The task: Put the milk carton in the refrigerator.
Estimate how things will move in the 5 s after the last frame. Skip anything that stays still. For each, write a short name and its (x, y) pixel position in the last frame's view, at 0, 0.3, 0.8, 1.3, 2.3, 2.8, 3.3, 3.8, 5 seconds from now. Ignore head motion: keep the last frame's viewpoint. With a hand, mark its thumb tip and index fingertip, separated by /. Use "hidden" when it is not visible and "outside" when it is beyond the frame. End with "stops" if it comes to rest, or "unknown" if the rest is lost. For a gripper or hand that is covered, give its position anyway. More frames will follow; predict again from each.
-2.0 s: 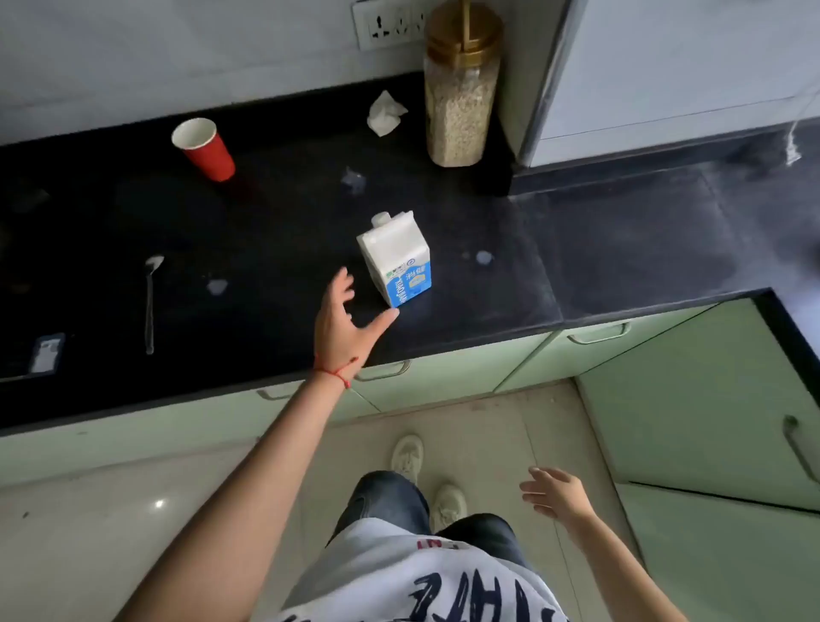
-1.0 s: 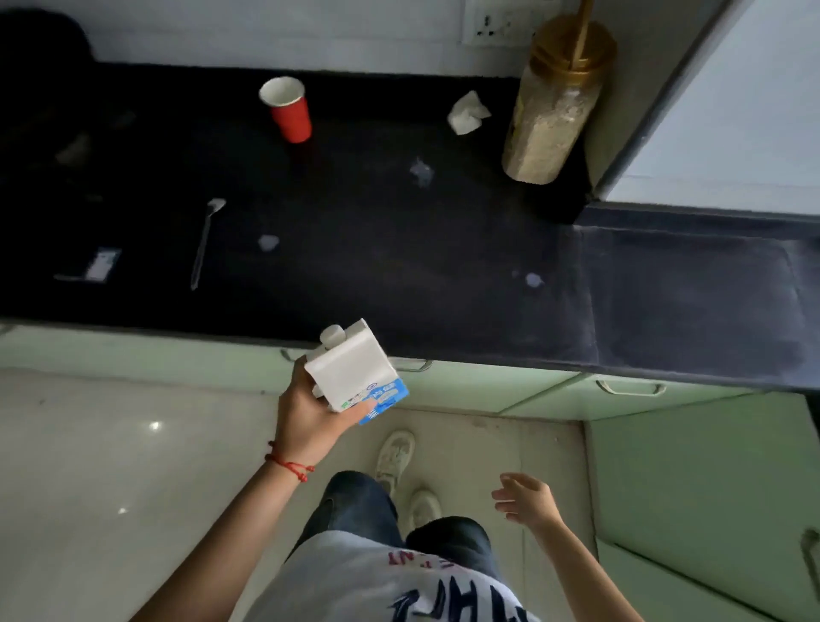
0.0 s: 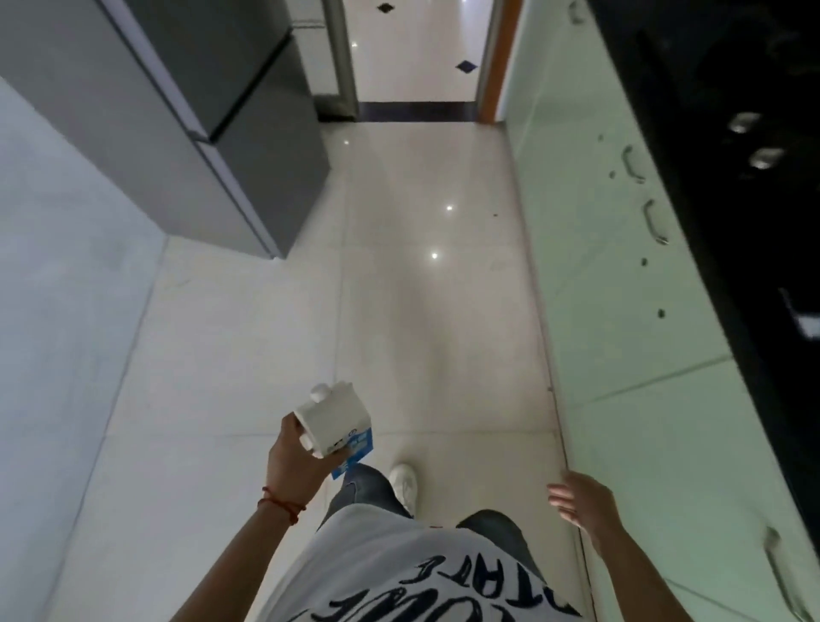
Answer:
white and blue milk carton: (336, 427) (290, 336) (206, 272) (126, 174) (94, 65) (111, 50) outside outside outside
grey upper refrigerator door: (205, 58) (205, 58) (205, 58) (205, 58) outside outside outside outside outside
left hand: (346, 449)/(310, 416) (304, 354)/(264, 333) (224, 279)/(180, 283) (142, 182)/(103, 183) (109, 76)/(71, 70) (125, 62)/(89, 51) outside outside outside
right hand: (561, 478)/(553, 478) (494, 391)/(492, 398) (386, 233)/(386, 239) (257, 151)/(260, 161) outside outside outside outside outside

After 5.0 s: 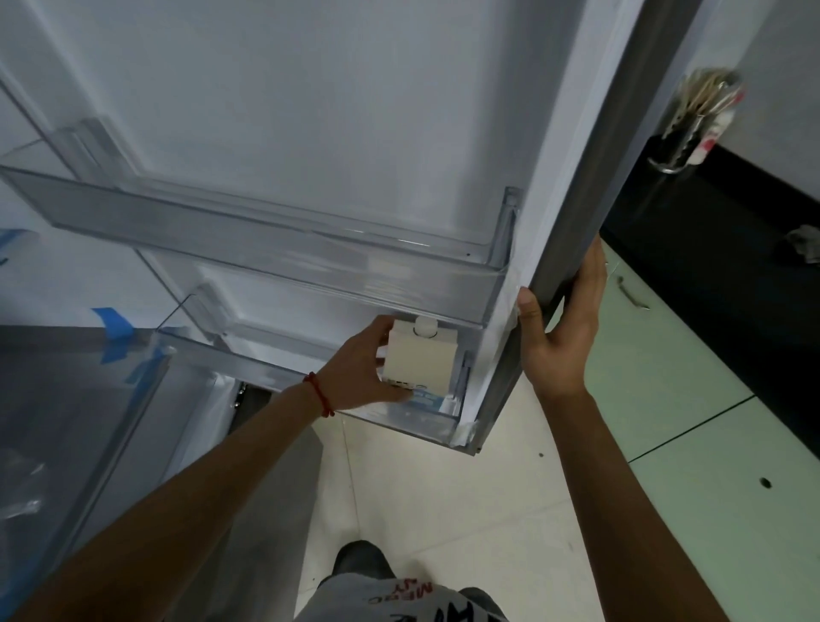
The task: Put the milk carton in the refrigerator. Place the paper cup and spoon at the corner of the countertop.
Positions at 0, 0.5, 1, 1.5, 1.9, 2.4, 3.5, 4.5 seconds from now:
white and blue milk carton: (420, 360) (406, 385) (406, 385) (406, 385) (406, 385) hidden hidden hidden
grey upper refrigerator door: (372, 186) (362, 209) (368, 278) (222, 452) outside outside outside hidden
left hand: (409, 398)/(410, 334) (381, 395)/(362, 355) (377, 546)/(372, 493) outside outside outside outside outside
right hand: (520, 281)/(578, 242) (518, 303)/(577, 257) (457, 425)/(549, 379) outside outside outside outside unknown

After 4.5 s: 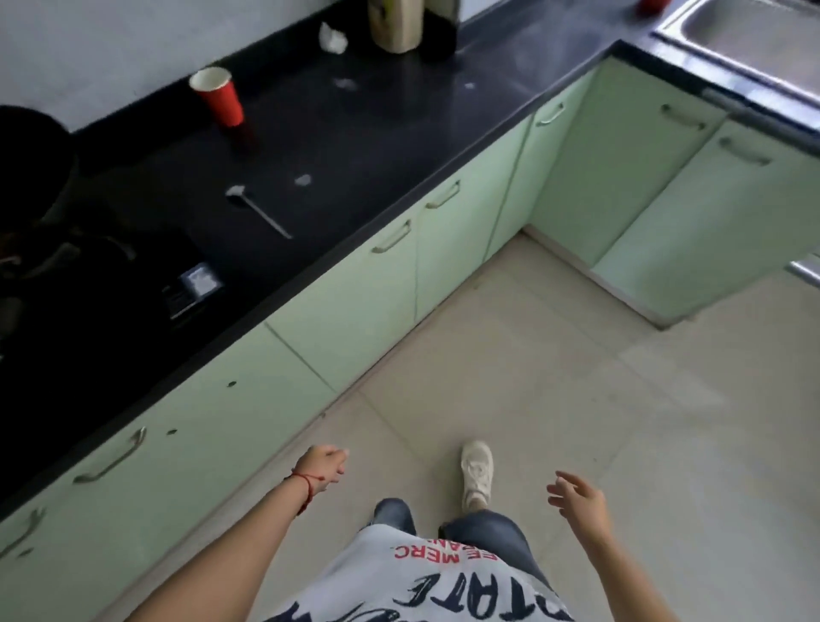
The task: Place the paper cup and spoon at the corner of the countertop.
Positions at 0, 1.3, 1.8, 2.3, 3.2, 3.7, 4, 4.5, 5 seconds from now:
long metal spoon: (259, 212) (259, 212) (259, 212) (271, 222) (324, 122) (338, 107) (336, 115) (292, 178) (275, 354)
red paper cup: (219, 96) (219, 96) (219, 96) (219, 96) (219, 96) (206, 89) (209, 92) (227, 216) (333, 522)
left hand: (344, 451)/(347, 463) (346, 324)/(355, 321) (352, 337)/(356, 331) (352, 334)/(353, 319) (227, 95)/(191, 103) (231, 89)/(190, 98) (234, 91)/(194, 98) (255, 190)/(209, 227) (334, 481)/(317, 550)
right hand: (561, 483)/(554, 478) (393, 194)/(383, 195) (244, 168)/(237, 174) (227, 196)/(226, 187) (295, 84)/(295, 91) (310, 71)/(309, 74) (308, 80)/(307, 85) (247, 152)/(250, 155) (230, 367)/(233, 364)

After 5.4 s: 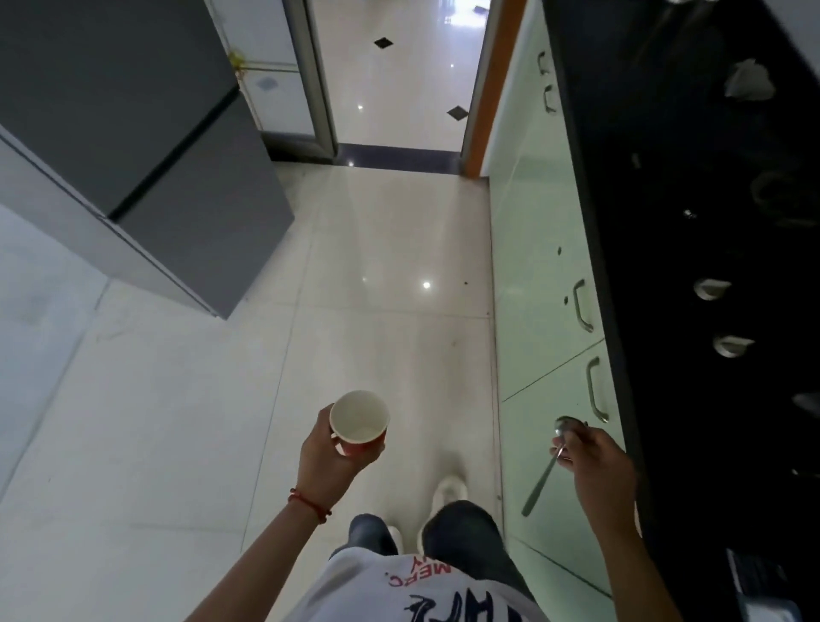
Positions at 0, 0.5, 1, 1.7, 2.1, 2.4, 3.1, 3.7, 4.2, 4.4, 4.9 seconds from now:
long metal spoon: (550, 467) (502, 275) (457, 144) (488, 48) (512, 0) outside outside outside outside outside outside
red paper cup: (359, 423) (361, 278) (331, 142) (394, 24) outside outside outside outside outside outside outside
left hand: (385, 446)/(351, 408) (384, 287)/(351, 274) (350, 153)/(325, 139) (407, 34)/(388, 22) outside outside outside outside outside outside outside
right hand: (564, 433)/(558, 430) (508, 247)/(503, 248) (464, 126)/(461, 121) (496, 33)/(494, 28) outside outside outside outside outside outside (667, 26)/(687, 35)

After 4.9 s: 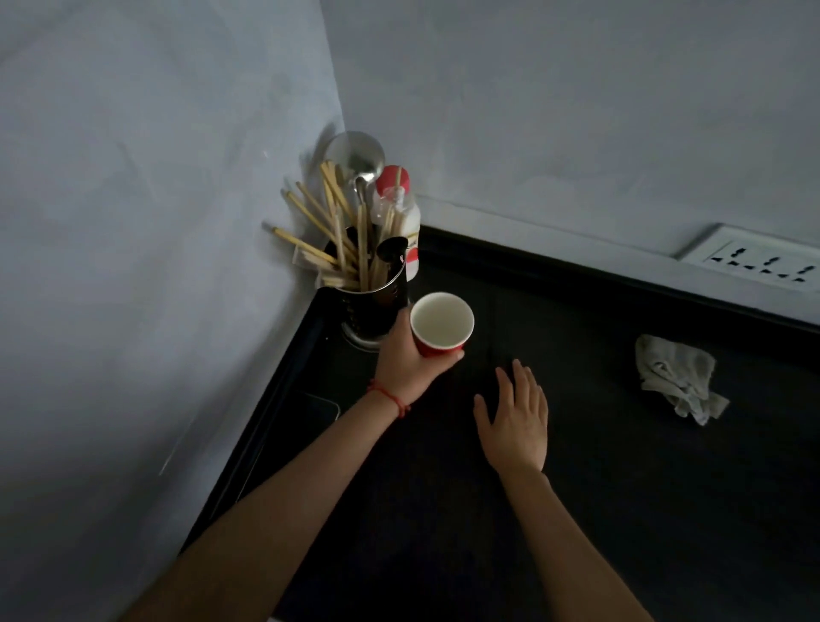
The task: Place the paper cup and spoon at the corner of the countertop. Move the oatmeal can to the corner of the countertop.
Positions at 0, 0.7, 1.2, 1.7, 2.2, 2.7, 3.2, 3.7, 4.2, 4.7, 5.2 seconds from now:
red paper cup: (441, 324) (456, 272) (461, 277) (461, 277) hidden hidden hidden hidden hidden hidden hidden
left hand: (462, 354)/(429, 310) (475, 300)/(436, 266) (470, 420)/(468, 395) outside/(603, 612) outside outside outside outside outside unknown
right hand: (479, 394)/(503, 365) (479, 398)/(500, 372) (526, 451)/(542, 422) outside outside outside outside unknown

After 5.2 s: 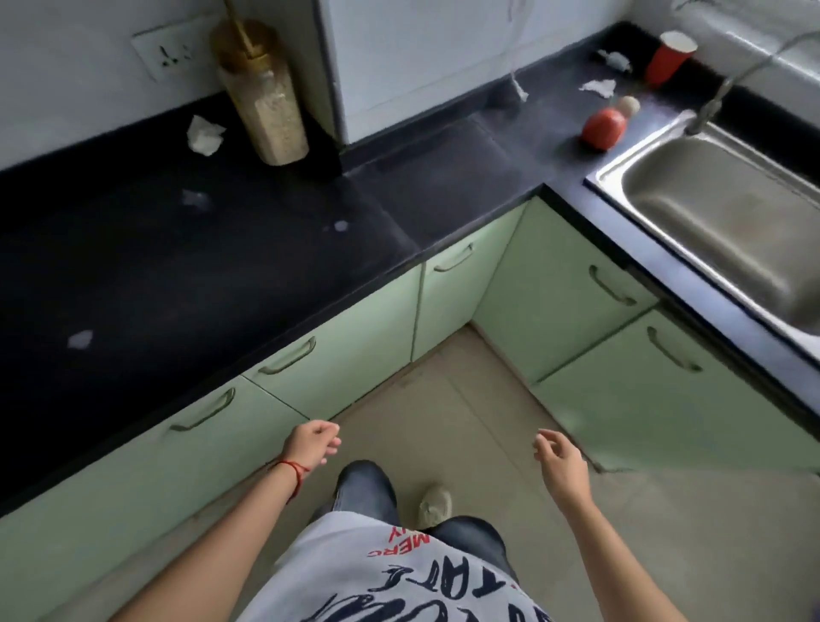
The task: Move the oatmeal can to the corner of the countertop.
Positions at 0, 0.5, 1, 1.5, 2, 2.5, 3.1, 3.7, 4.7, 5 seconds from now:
oatmeal jar with gold lid: (261, 97) (261, 97) (261, 97) (261, 97) (274, 102) (269, 126) (273, 133) (255, 203) outside outside
left hand: (335, 428)/(341, 431) (330, 352)/(337, 351) (276, 175)/(282, 177) (209, 60)/(223, 75) (215, 64)/(233, 89) (201, 94)/(210, 105) (208, 100)/(230, 111) (227, 162)/(188, 181) outside outside
right hand: (535, 439)/(531, 436) (460, 307)/(456, 306) (349, 159)/(344, 156) (282, 115)/(305, 96) (251, 126)/(304, 95) (262, 136)/(293, 94) (260, 93)/(279, 89) (247, 130)/(253, 168) outside outside

